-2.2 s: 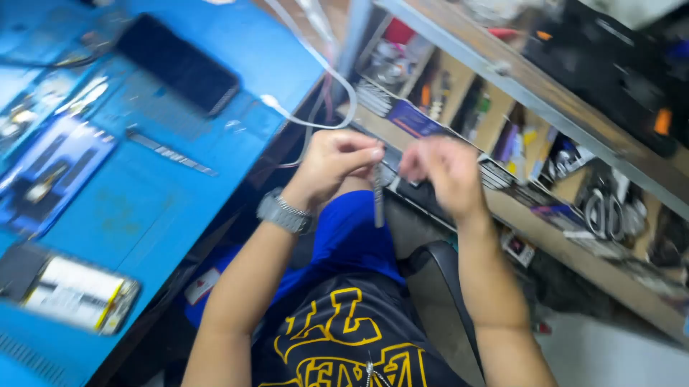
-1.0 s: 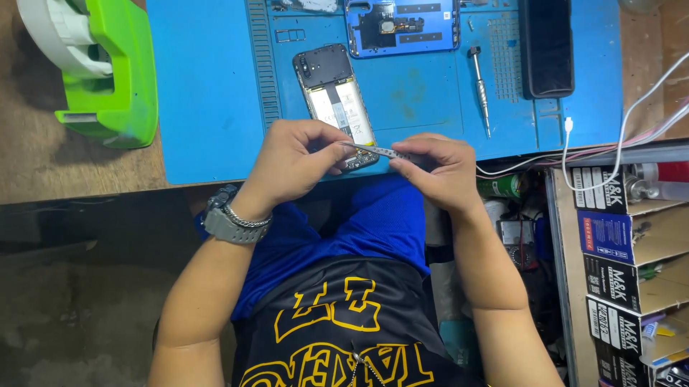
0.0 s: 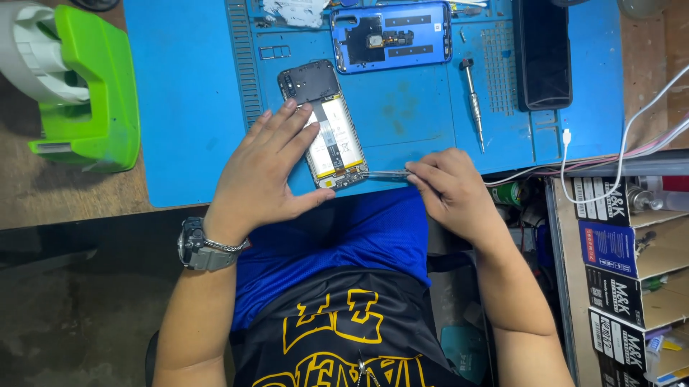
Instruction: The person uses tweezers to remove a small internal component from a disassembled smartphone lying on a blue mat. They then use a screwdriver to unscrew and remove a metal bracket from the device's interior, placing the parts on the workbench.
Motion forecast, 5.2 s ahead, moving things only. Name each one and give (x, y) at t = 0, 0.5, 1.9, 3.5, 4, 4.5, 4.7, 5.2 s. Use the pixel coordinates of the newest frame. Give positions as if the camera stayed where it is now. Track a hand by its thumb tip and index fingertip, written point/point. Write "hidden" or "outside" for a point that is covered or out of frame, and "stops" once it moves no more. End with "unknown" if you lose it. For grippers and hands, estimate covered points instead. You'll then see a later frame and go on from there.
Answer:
left hand: (333, 196)/(318, 125) (334, 197)/(319, 125) (333, 196)/(347, 182) outside unknown

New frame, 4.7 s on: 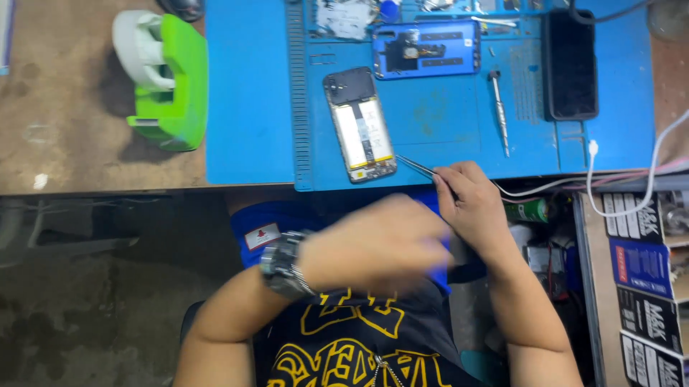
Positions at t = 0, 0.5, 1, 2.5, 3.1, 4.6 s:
metal tweezers: (426, 171) (432, 169) (430, 171) (409, 184) (418, 181) (442, 159)
small circuit board: (381, 169) (381, 169) (381, 169) (381, 169) (384, 167) (408, 132)
left hand: (426, 264)/(426, 261) (365, 191)/(364, 132) stops
right hand: (439, 178)/(436, 169) (439, 172)/(436, 166) (436, 174)/(432, 169) (419, 189)/(416, 184) (427, 186)/(426, 183) (456, 167)/(454, 164)

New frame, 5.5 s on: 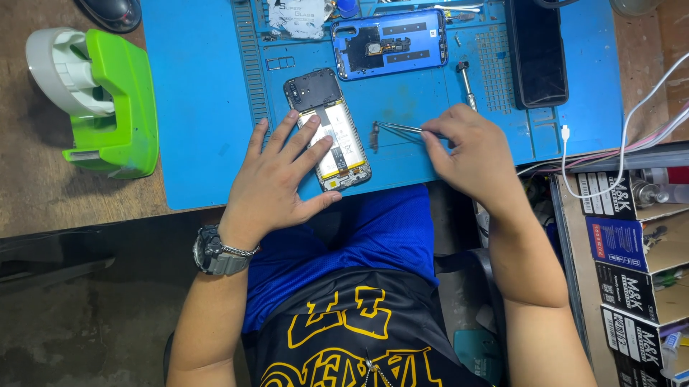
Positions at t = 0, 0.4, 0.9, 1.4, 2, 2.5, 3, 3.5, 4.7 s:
disassembled smartphone: (328, 130) (328, 130) (328, 130) (328, 130) (328, 130) (329, 131) (319, 134) (326, 142) (348, 158)
metal tweezers: (415, 130) (415, 133) (394, 122) (397, 138) (412, 163) (355, 191) (354, 187) (373, 182) (409, 95)
small circuit board: (375, 135) (384, 135) (388, 141) (372, 129) stops
left hand: (340, 198)/(332, 141) (340, 197)/(332, 140) (338, 197)/(331, 142) (338, 197)/(330, 142) (325, 193)/(322, 137) (286, 93)/(296, 78) (274, 81)/(289, 84) (266, 104)/(277, 103) (299, 174)/(311, 107)
right hand: (424, 132)/(423, 130) (411, 139)/(399, 123) (397, 131)/(388, 124) (402, 134)/(385, 133) (398, 158)/(400, 145) (322, 192)/(370, 164) (318, 194)/(364, 167) (338, 203)/(374, 163) (404, 103)/(403, 94)

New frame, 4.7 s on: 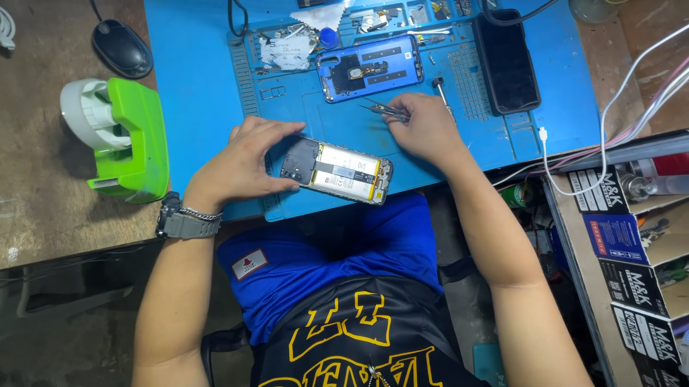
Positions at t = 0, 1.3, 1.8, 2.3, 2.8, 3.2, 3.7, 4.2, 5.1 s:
disassembled smartphone: (337, 171) (335, 170) (341, 161) stops
metal tweezers: (392, 112) (478, 121) stops
silver precision screwdriver: (442, 97) (442, 97) (442, 97) (442, 97) (449, 83) (329, 107) (324, 105) (302, 119) (313, 111)
left hand: (295, 189)/(302, 129) (294, 188)/(297, 132) (306, 191)/(298, 131) (315, 191)/(301, 134) (309, 194)/(301, 135) (306, 201)/(294, 143) (308, 197)/(294, 143) (309, 195)/(292, 147) (308, 197)/(296, 142)
right hand: (389, 119)/(387, 111) (391, 190)/(404, 142) (381, 184)/(374, 131) (421, 125)/(425, 92) (448, 99)/(454, 90) (333, 114)/(341, 64) (329, 117)/(332, 73) (307, 125)/(295, 106) (313, 109)/(307, 88)

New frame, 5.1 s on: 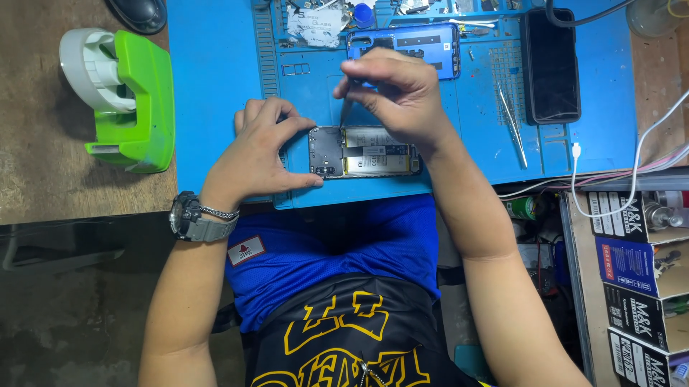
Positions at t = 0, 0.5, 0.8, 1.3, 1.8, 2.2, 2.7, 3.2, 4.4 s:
silver precision screwdriver: (349, 97) (354, 90) (354, 90) (360, 91) (361, 85) (388, 51) (396, 43) (333, 88) (317, 96)
left hand: (323, 188)/(316, 126) (318, 187)/(316, 124) (320, 187)/(316, 125) (339, 154)/(340, 128) (341, 152)/(341, 126) (340, 107)/(336, 106) (330, 93)/(335, 74) (314, 178)/(314, 128) (314, 178)/(314, 131)
right hand: (344, 92)/(343, 68) (349, 97)/(355, 66) (348, 96)/(350, 69) (351, 100)/(359, 68) (362, 85)/(366, 39) (392, 46)/outside (399, 38)/outside (339, 83)/(343, 38) (316, 104)/(307, 72)

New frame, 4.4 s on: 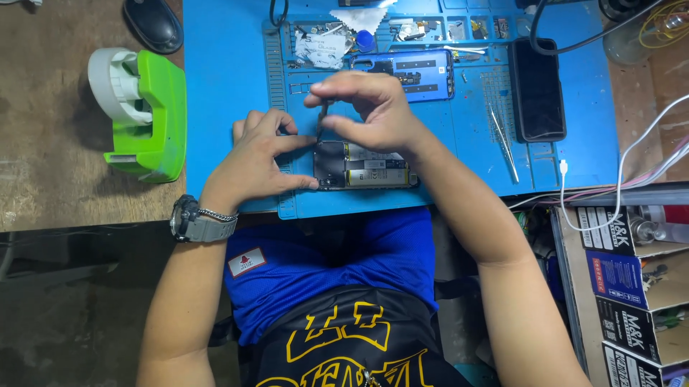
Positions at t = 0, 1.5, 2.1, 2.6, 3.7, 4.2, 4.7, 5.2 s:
silver precision screwdriver: (323, 113) (328, 111) (331, 108) (346, 92) (347, 102) (333, 113) (329, 128) (332, 129)
left hand: (316, 190)/(316, 146) (325, 196)/(317, 144) (325, 188)/(319, 145) (326, 140)/(322, 136) (323, 189)/(325, 134) (326, 195)/(323, 150) stops
right hand: (321, 120)/(314, 91) (324, 112)/(323, 83) (333, 109)/(325, 74) (353, 84)/(358, 39) (348, 98)/(349, 56) (335, 114)/(330, 78) (325, 135)/(320, 118) (324, 151)/(327, 119)

